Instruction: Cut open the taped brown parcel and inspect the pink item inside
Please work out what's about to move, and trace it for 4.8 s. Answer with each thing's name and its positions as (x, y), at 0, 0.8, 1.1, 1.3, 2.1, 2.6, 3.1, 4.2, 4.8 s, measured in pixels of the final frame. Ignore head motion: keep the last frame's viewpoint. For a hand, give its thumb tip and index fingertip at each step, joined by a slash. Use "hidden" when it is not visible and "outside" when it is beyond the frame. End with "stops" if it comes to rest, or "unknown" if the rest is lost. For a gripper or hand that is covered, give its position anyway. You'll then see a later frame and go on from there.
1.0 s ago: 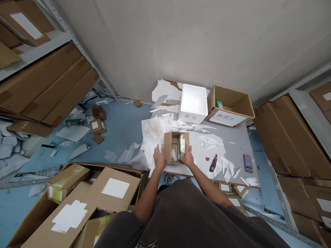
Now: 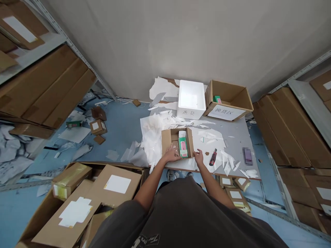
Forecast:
green and white product box: (183, 145) (182, 146) (181, 141) (182, 141) (180, 142) (210, 144) (201, 156) (205, 154) (208, 151)
left hand: (181, 158)/(179, 158) (180, 162)/(181, 160) (180, 159)/(181, 159) (180, 159)/(181, 159) (179, 160)/(180, 160) (170, 160)/(173, 159) (193, 161)/(196, 154) (202, 157)/(205, 149) (203, 148)/(206, 144)
right hand: (194, 151)/(196, 148) (182, 135)/(179, 126) (180, 146)/(183, 142) (177, 147)/(186, 142) (179, 144)/(185, 138) (206, 146)/(213, 138) (200, 159)/(199, 150) (201, 158)/(200, 148) unknown

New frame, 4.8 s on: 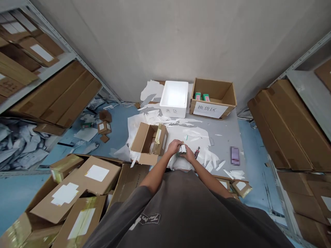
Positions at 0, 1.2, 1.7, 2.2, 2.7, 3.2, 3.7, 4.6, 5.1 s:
pink tumbler with steel rim: hidden hidden (181, 151) (182, 151) (181, 150) (185, 142) (188, 138) stops
left hand: (179, 147)/(183, 143) (183, 149)/(185, 147) (177, 152)/(182, 147) (183, 157)/(183, 146) (182, 157)/(182, 146) (184, 155)/(179, 135) (186, 151)/(181, 130) (193, 153)/(183, 127) (191, 156)/(182, 126)

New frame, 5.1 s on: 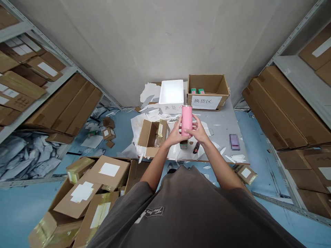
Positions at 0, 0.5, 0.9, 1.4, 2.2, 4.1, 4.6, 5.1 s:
pink tumbler with steel rim: (187, 121) (185, 121) (184, 123) (185, 125) (182, 132) hidden hidden hidden
left hand: (190, 137)/(179, 114) (189, 138)/(179, 114) (188, 139)/(177, 114) (187, 140)/(177, 116) (181, 130)/(183, 120) (180, 142)/(180, 138) (180, 143)/(179, 133) (180, 144)/(180, 141)

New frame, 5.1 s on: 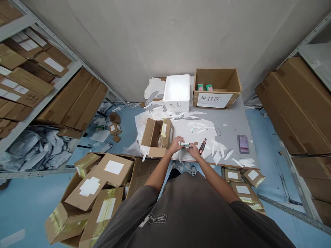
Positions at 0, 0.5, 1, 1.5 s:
right hand: (187, 149)/(186, 145) (186, 146)/(189, 145) (187, 152)/(187, 140) (183, 142)/(185, 135)

